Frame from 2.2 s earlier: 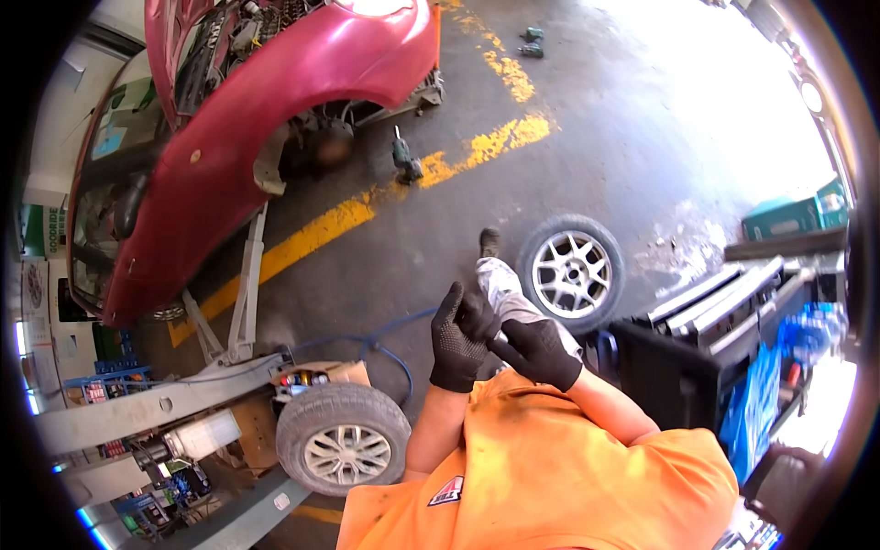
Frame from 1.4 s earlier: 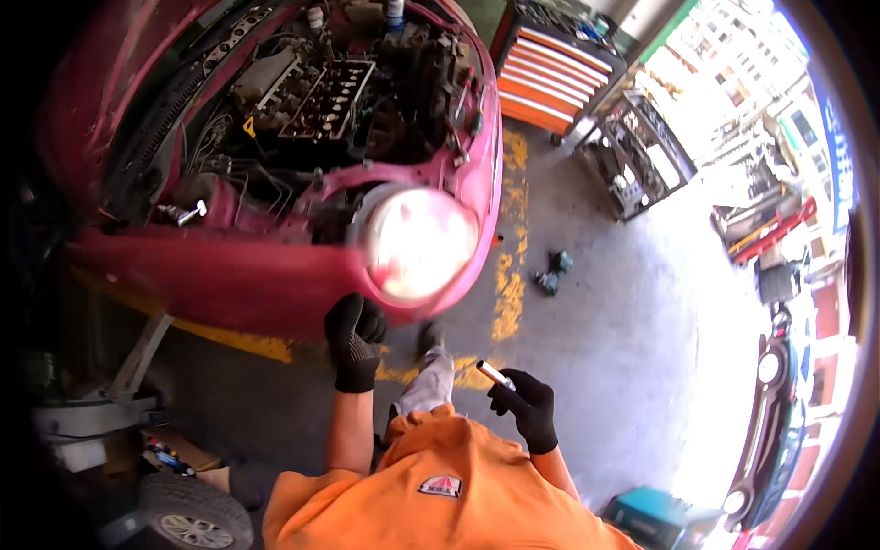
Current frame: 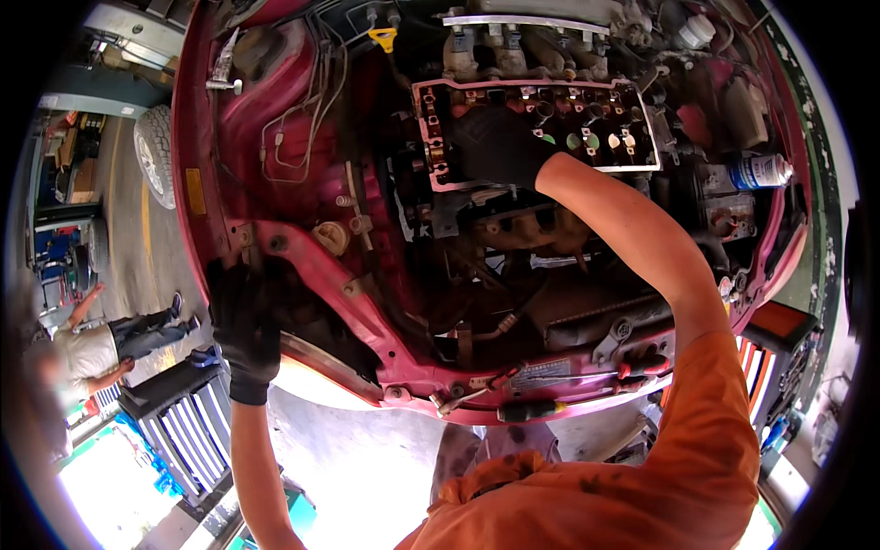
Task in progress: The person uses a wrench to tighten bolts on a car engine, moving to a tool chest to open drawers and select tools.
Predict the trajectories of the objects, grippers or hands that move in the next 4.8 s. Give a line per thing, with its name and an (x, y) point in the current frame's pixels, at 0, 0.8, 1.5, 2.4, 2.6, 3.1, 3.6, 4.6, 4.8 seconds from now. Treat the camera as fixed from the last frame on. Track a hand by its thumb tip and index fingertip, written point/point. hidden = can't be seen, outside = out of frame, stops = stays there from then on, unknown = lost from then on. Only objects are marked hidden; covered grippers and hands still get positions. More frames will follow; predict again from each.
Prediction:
deep chrome socket: hidden hidden hidden (530, 514) (669, 476) (790, 394) stops
long steel extension bar: hidden hidden hidden hidden (796, 381) (796, 381) (798, 384) (743, 449) (775, 423)
left hand: (270, 314)/(257, 275) (268, 315)/(260, 279) (273, 309)/(269, 277) (539, 471)/(545, 465) (604, 474)/(600, 471) (682, 428)/(680, 429) (734, 415)/(744, 395) (725, 410)/(722, 406) (711, 417)/(707, 413)
right hand: (453, 155)/(456, 140) (467, 157)/(469, 147) (468, 159)/(469, 150) (536, 513)/(539, 502) (583, 500)/(590, 487) (781, 390)/(780, 390) (785, 397)/(782, 393) (736, 471)/(741, 461) (764, 441)/(764, 439)

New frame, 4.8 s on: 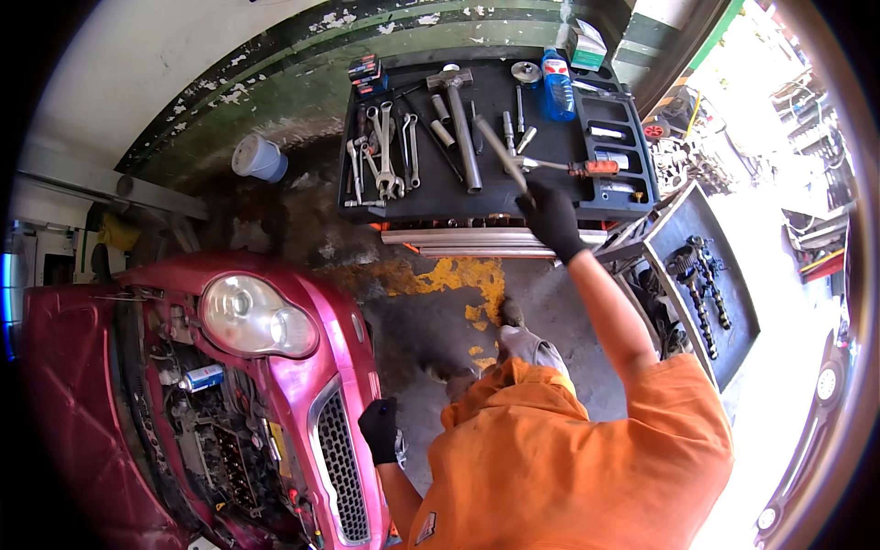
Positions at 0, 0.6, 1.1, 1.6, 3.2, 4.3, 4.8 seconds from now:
long steel extension bar: (503, 157) (505, 108) stops
deep orange tool chest drawer: (494, 252) (494, 252) (494, 252) (494, 252) (494, 252) (485, 272) (486, 286)
left hand: (395, 400)/(389, 404) (461, 356)/(458, 358) (462, 370)/(459, 370) (462, 352)/(456, 352) (463, 503)/(466, 506) (528, 498)/(528, 493) (536, 494)/(539, 492)
right hand: (518, 201)/(523, 191) (535, 171)/(534, 157) (559, 241)/(555, 236) (565, 241)/(565, 236) (546, 285)/(551, 277) (540, 298)/(544, 293) (539, 327)/(544, 334)

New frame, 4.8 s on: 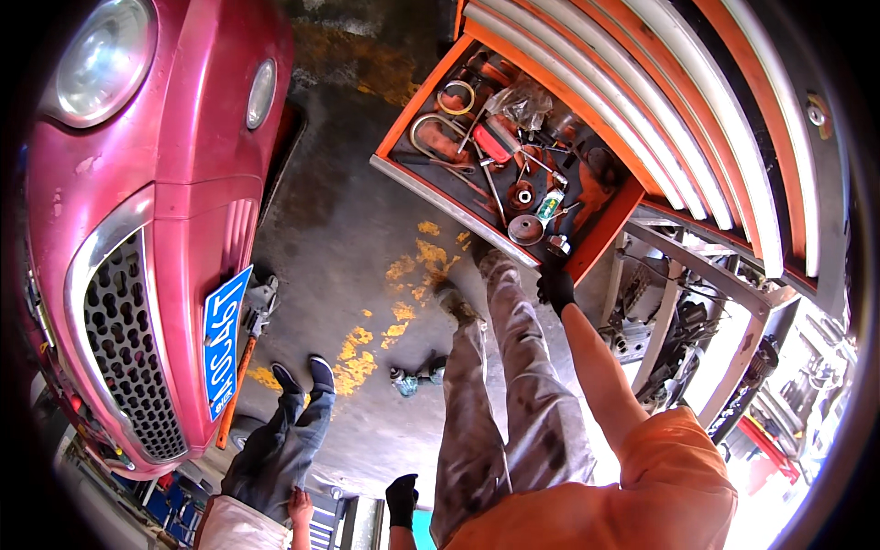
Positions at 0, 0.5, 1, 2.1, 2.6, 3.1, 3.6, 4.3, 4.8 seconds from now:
deep orange tool chest drawer: (502, 158) (498, 156) (490, 161) (501, 104) stops
left hand: (417, 481)/(420, 479) (429, 479)/(435, 479) (446, 474)/(452, 475) (353, 408)/(357, 424) (405, 426)/(411, 444) (394, 453)/(404, 470) (401, 454)/(418, 469) (326, 515)/(294, 488) (342, 527)/(337, 523)
right hand: (537, 263)/(535, 275) (478, 194)/(494, 188) (470, 221)/(481, 213) (680, 247)/(663, 229) unknown

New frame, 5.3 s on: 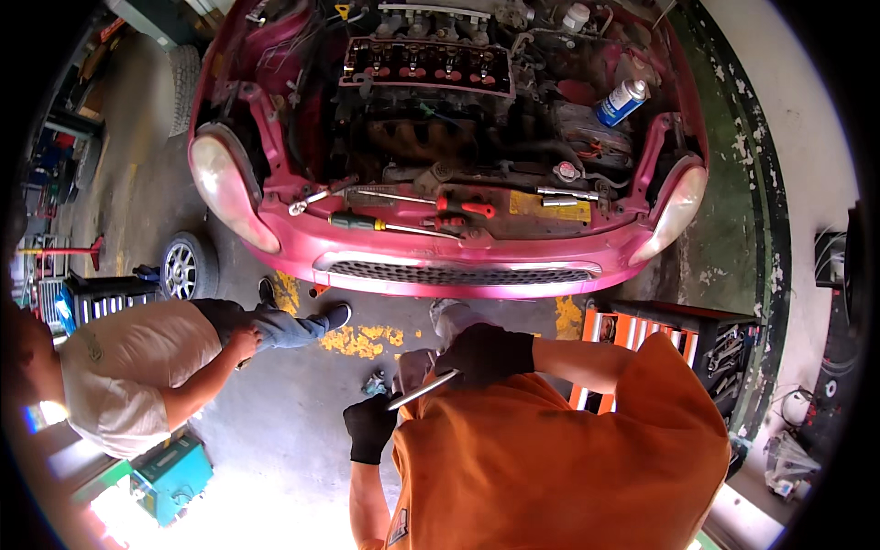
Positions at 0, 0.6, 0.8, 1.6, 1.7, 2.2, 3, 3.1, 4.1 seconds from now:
long steel extension bar: (424, 390) (701, 377) (717, 391) hidden hidden hidden hidden hidden (742, 372)
chrome extension bar with socket end: (567, 192) (567, 192) (567, 192) (549, 193) (557, 193) (569, 194) (621, 314) (633, 306) (657, 264)
left hand: (398, 400)/(390, 408) (542, 212)/(539, 199) (535, 191)/(529, 169) (519, 210)/(524, 184) (529, 212)/(536, 187) (544, 209)/(547, 188) (608, 316)/(600, 303) (594, 307)/(586, 295) (640, 270)/(636, 262)
right hand: (461, 381)/(456, 375) (667, 388)/(659, 391) (684, 398)/(680, 400) (701, 295)/(705, 287) (631, 227)/(633, 212) (593, 194)/(589, 178) (634, 323)/(640, 315) (647, 315)/(651, 309) (650, 240)/(639, 247)

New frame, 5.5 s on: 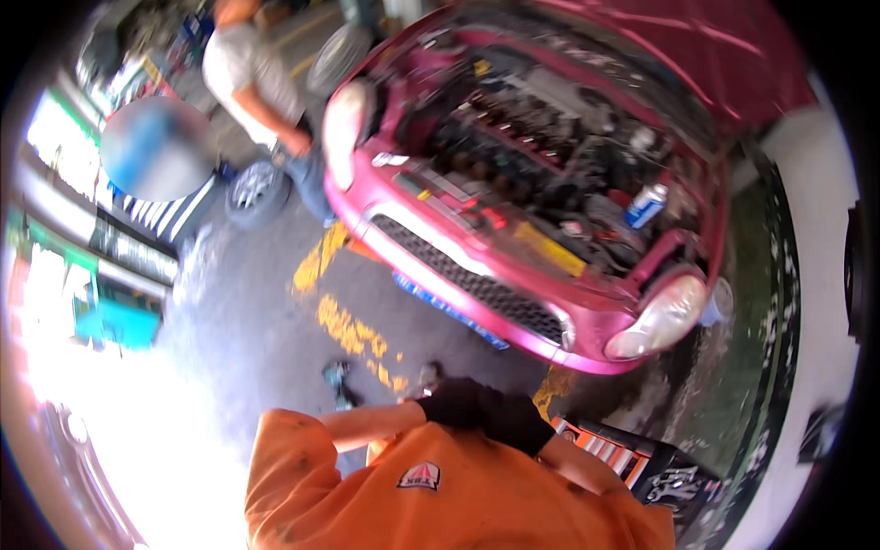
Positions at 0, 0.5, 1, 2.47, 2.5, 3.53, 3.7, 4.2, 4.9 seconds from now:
chrome extension bar with socket end: hidden (354, 329) (277, 311) hidden hidden (226, 60) (221, 64) (200, 82) (147, 126)
left hand: (482, 412)/(481, 403) (365, 335)/(363, 338) (279, 313)/(281, 320) (214, 209)/(213, 213) (215, 211)/(214, 214) (221, 61)/(227, 55) (223, 68)/(226, 61) (193, 85)/(197, 81) (149, 123)/(151, 122)
right hand: (486, 412)/(483, 393) (344, 319)/(347, 316) (260, 227)/(269, 221) (292, 135)/(294, 137) (292, 122)/(294, 124) (231, 56)/(235, 49) (224, 58)/(227, 52) (212, 65)/(212, 66) (220, 95)/(222, 96)

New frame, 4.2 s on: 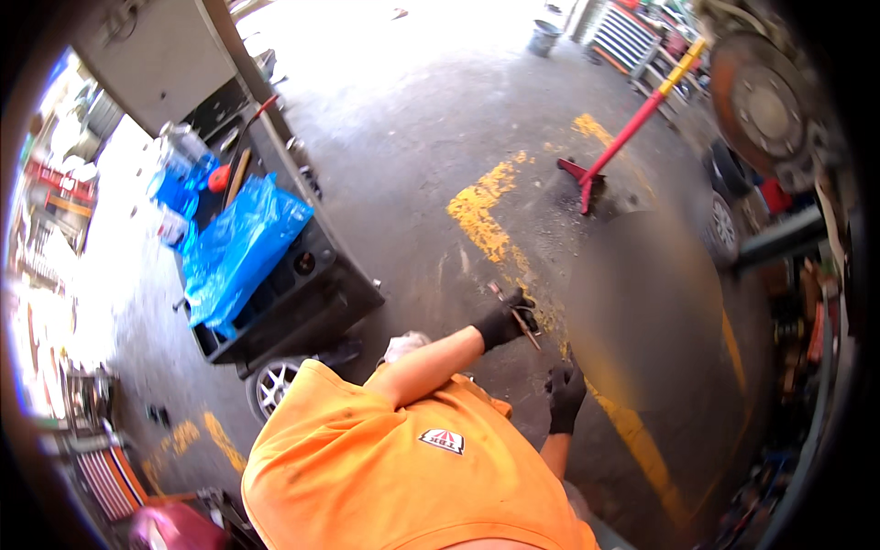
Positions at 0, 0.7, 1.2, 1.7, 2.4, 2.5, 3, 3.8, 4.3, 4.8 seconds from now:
chrome extension bar with socket end: (516, 316) (423, 125) (410, 157) (449, 126) (515, 23) (519, 30) (567, 32) (696, 85) (725, 103) (731, 100)
left hand: (518, 286)/(527, 304) (434, 126)/(434, 137) (418, 160)/(415, 166) (461, 127)/(453, 135) (518, 27)/(515, 26) (523, 34)/(520, 34) (573, 37)/(570, 36) (693, 85)/(692, 86) (723, 103)/(722, 102) (731, 101)/(729, 100)
right hand: (558, 369)/(569, 354) (541, 310)/(543, 312) (560, 185)/(560, 190) (598, 113)/(597, 116) (575, 83)/(577, 86) (592, 72)/(590, 73) (615, 72)/(613, 73) (700, 86)/(699, 87) (728, 103)/(729, 106) (732, 98)/(731, 97)

